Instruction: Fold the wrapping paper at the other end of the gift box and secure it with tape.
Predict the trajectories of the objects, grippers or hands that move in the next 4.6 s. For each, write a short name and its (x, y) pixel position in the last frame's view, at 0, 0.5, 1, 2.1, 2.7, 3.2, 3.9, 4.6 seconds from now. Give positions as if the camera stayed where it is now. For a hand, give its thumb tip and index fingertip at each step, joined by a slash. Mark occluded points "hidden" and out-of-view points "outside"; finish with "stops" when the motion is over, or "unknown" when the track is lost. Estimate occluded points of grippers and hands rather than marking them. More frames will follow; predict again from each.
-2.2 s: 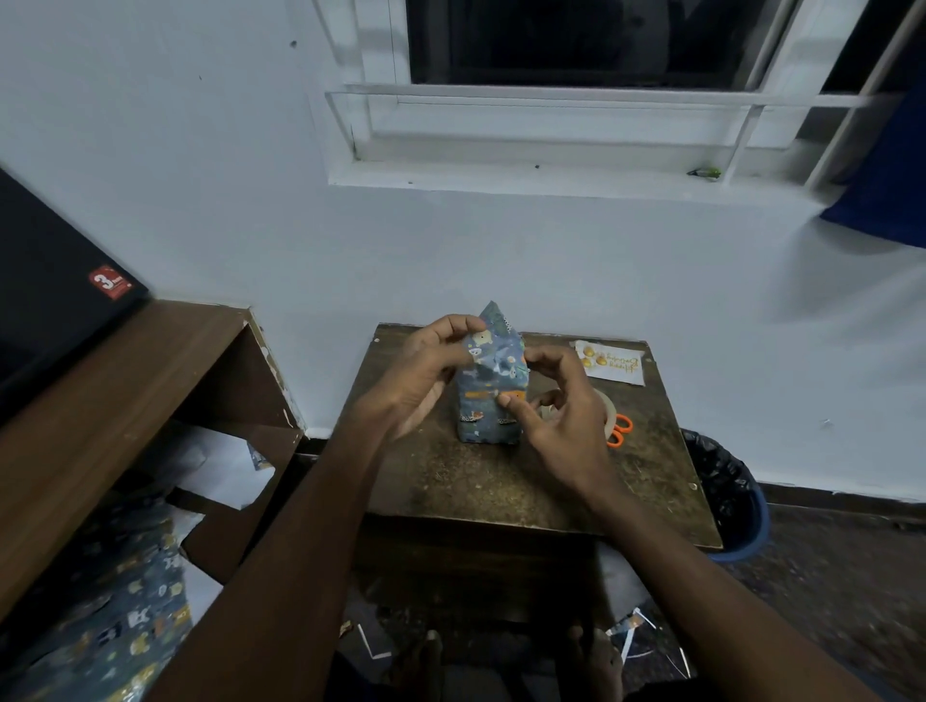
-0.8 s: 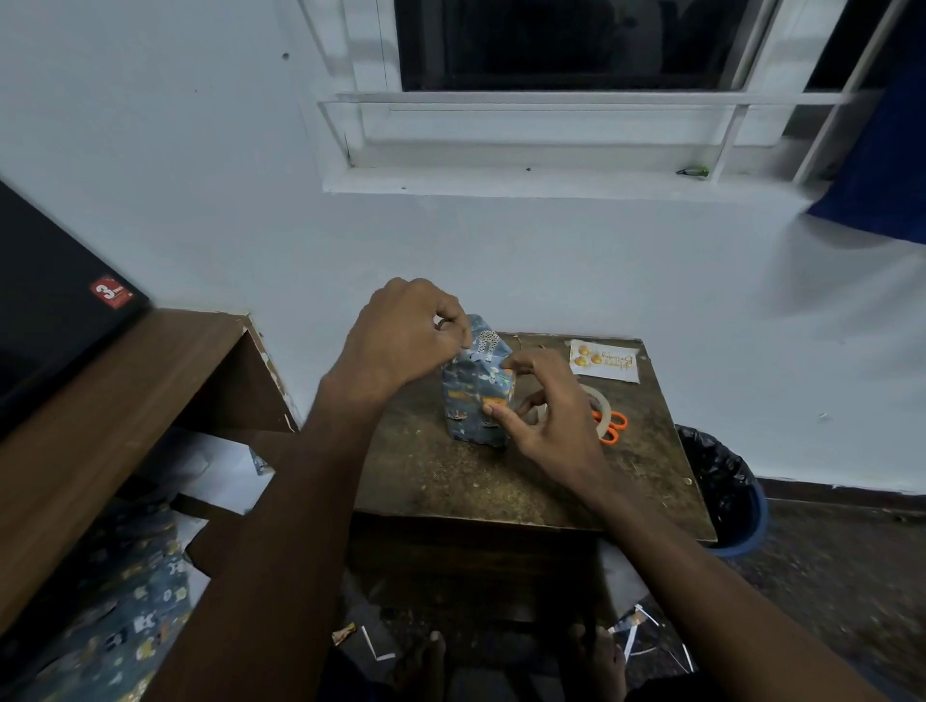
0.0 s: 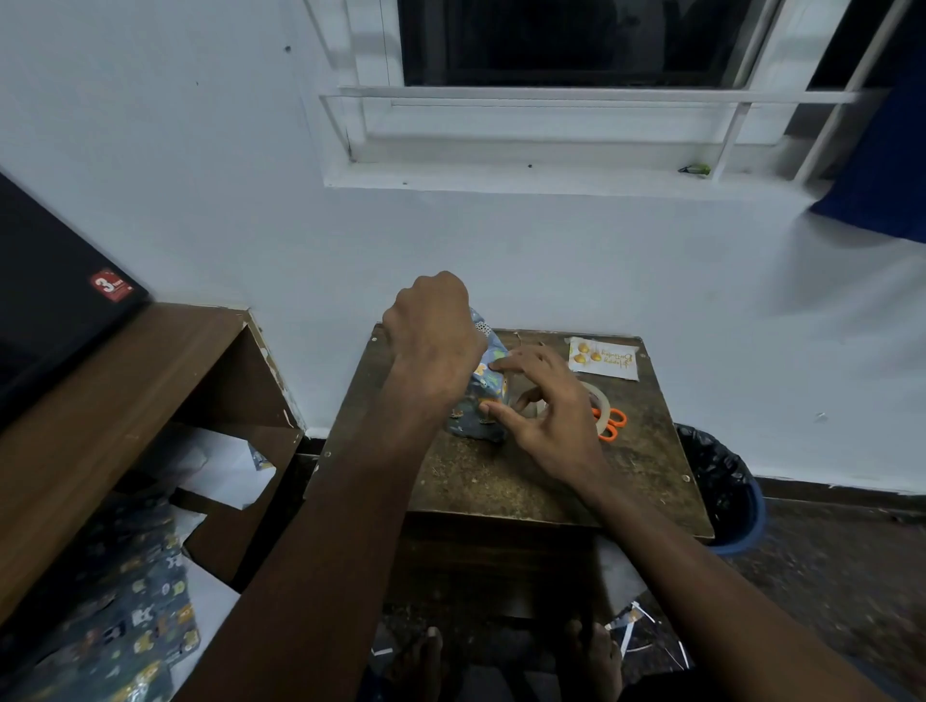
left hand: (457, 331)/(452, 316) (456, 331)/(459, 317) (444, 302)/(459, 309) (457, 368)/(470, 343) (466, 365)/(472, 340) (452, 358)/(457, 335) (469, 360)/(472, 336) (466, 361)/(465, 363)
right hand: (487, 402)/(496, 366) (489, 399)/(495, 365) (498, 397)/(494, 362) (485, 372)/(487, 377) (491, 361)/(483, 363) (480, 381)/(488, 375) (483, 375)/(486, 368) (488, 361)/(498, 331)

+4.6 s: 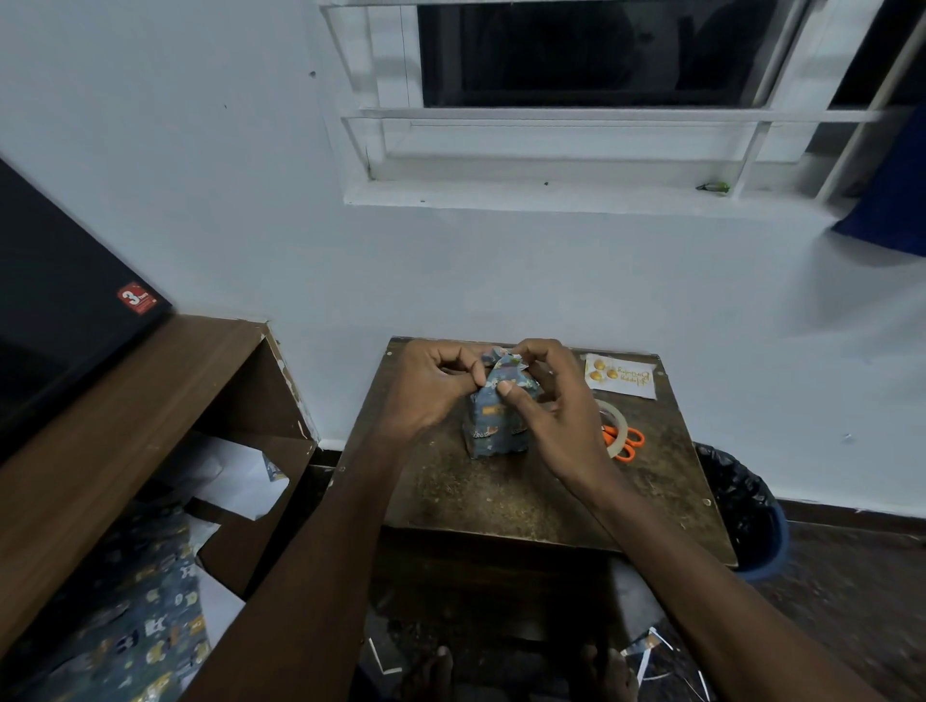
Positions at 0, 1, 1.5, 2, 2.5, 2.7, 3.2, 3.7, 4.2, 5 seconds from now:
left hand: (482, 378)/(481, 381) (486, 382)/(473, 378) (484, 384)/(487, 382) (495, 377)/(499, 355) (489, 364)/(495, 353) (490, 365)/(494, 354) (473, 382)/(498, 354) (487, 391)/(497, 357) (500, 372)/(494, 340) (489, 380)/(506, 355)
right hand: (504, 380)/(515, 350) (488, 392)/(504, 342) (497, 387)/(488, 345) (496, 387)/(508, 350) (496, 385)/(513, 367) (499, 383)/(514, 370) (506, 375)/(516, 376) (510, 373)/(519, 376) (502, 372)/(532, 351) (523, 386)/(517, 375)

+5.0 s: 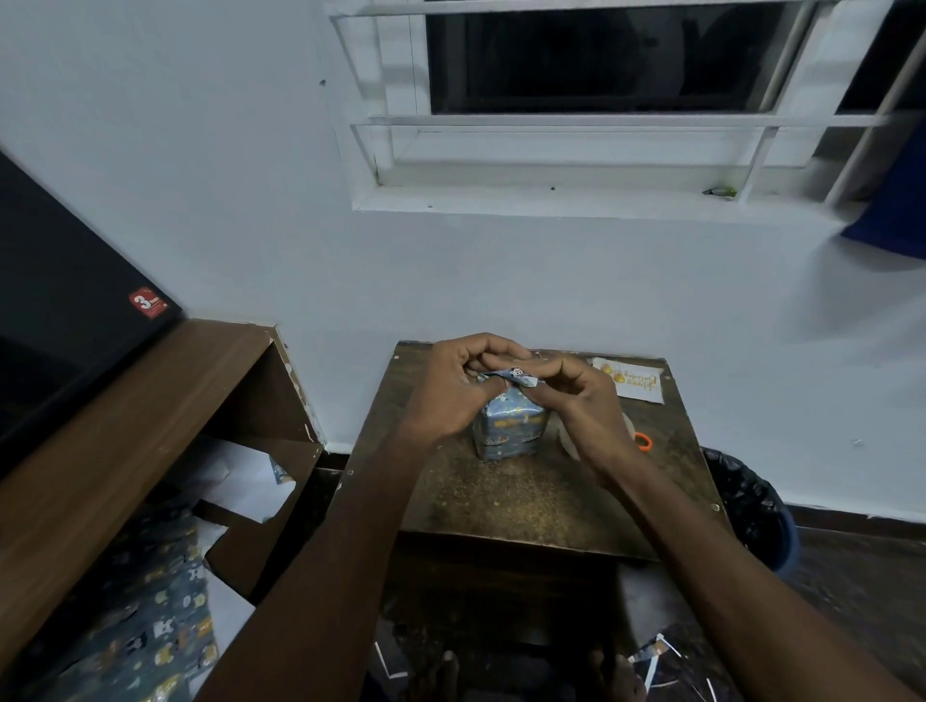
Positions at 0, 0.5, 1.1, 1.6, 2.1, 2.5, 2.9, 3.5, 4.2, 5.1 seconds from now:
left hand: (498, 385)/(515, 359) (505, 378)/(513, 354) (503, 376)/(514, 349) (511, 376)/(515, 323) (518, 375)/(515, 312) (514, 382)/(509, 344) (500, 379)/(508, 353) (499, 377)/(508, 357) (497, 373)/(503, 352) (517, 383)/(490, 354)
right hand: (530, 390)/(525, 379) (530, 382)/(529, 375) (532, 383)/(524, 376) (523, 373)/(529, 372) (528, 373)/(513, 360) (526, 372)/(523, 361) (523, 372)/(519, 368) (531, 374)/(526, 369) (542, 378)/(535, 371) (540, 360)/(527, 359)

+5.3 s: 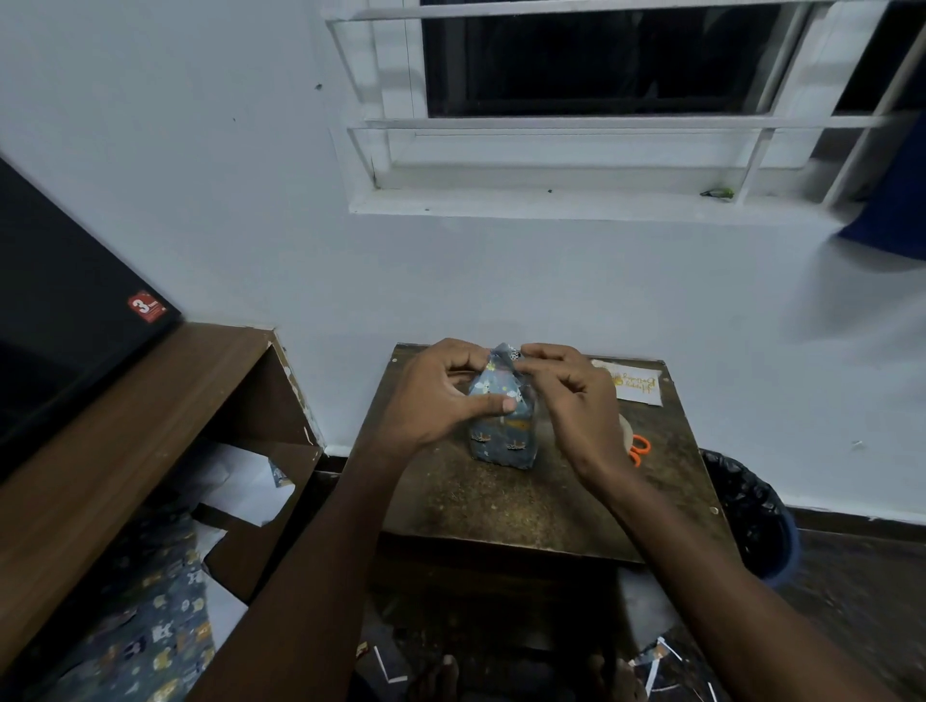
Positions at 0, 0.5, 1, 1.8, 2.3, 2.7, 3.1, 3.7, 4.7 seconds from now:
gift box wrapped in blue patterned paper: (502, 415) (496, 416) (505, 418) (513, 422) (517, 426) (512, 422) stops
left hand: (517, 400)/(497, 371) (508, 405)/(493, 383) (515, 418)/(493, 391) (495, 446)/(490, 391) (497, 454)/(496, 398) (503, 449)/(496, 391) (507, 445)/(500, 389) (527, 385)/(504, 366) (499, 349)/(521, 342)
right hand: (536, 371)/(515, 362) (517, 394)/(500, 355) (537, 381)/(511, 352) (561, 363)/(514, 357) (562, 343)/(534, 355) (549, 409)/(546, 410) (529, 399)/(515, 389) (524, 400)/(516, 363) (525, 407)/(531, 380)

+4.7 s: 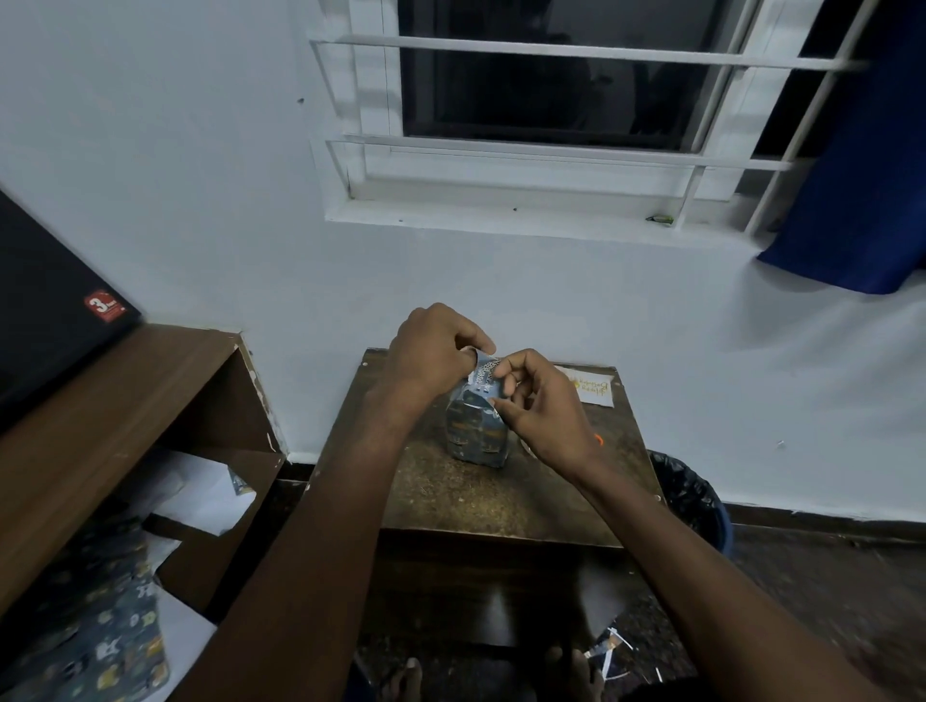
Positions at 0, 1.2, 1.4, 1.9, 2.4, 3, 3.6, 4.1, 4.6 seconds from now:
left hand: (469, 351)/(489, 344) (473, 347)/(497, 336) (489, 360)/(500, 334) (461, 324)/(491, 307) (465, 383)/(473, 372) (462, 379)/(463, 363) (469, 387)/(474, 364) (471, 385)/(472, 364) (475, 363)/(475, 371)
right hand: (492, 404)/(497, 379) (490, 394)/(475, 380) (489, 394)/(477, 385) (492, 400)/(481, 379) (489, 398)/(485, 393) (511, 378)/(503, 370) (482, 361)/(478, 347) (486, 358)/(483, 357) (486, 356)/(483, 356)

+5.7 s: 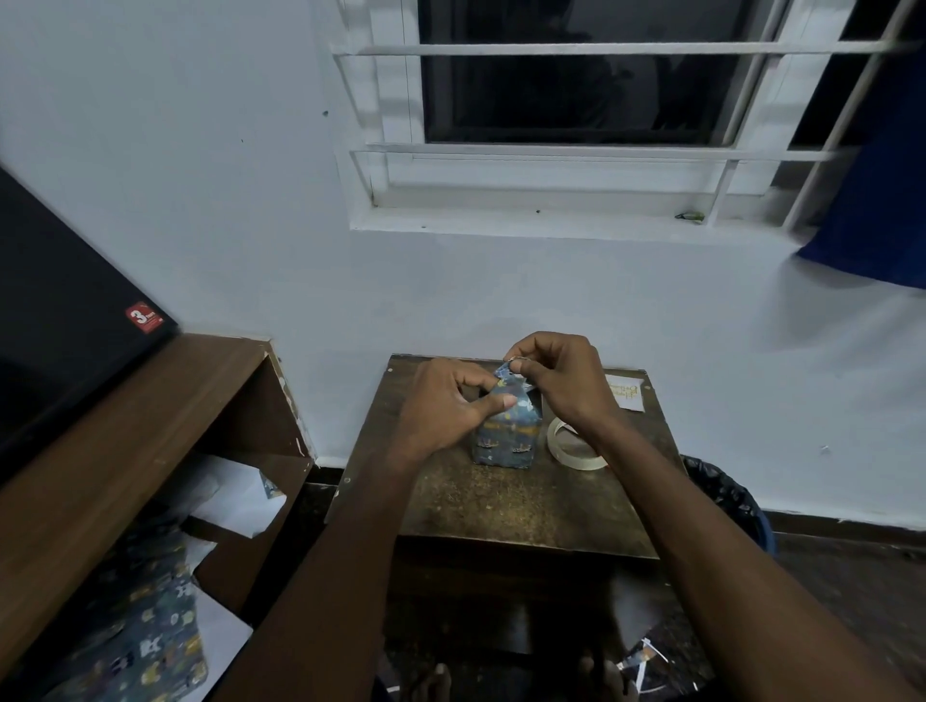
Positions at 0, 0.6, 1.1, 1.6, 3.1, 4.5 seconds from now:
left hand: (510, 394)/(507, 392) (514, 403)/(502, 379) (510, 403)/(491, 369) (505, 399)/(502, 379) (509, 429)/(505, 399) (507, 394)/(514, 375)
right hand: (516, 362)/(511, 367) (517, 366)/(509, 367) (519, 366)/(507, 365) (519, 392)/(503, 378) (553, 415)/(531, 396) (536, 399)/(537, 393)

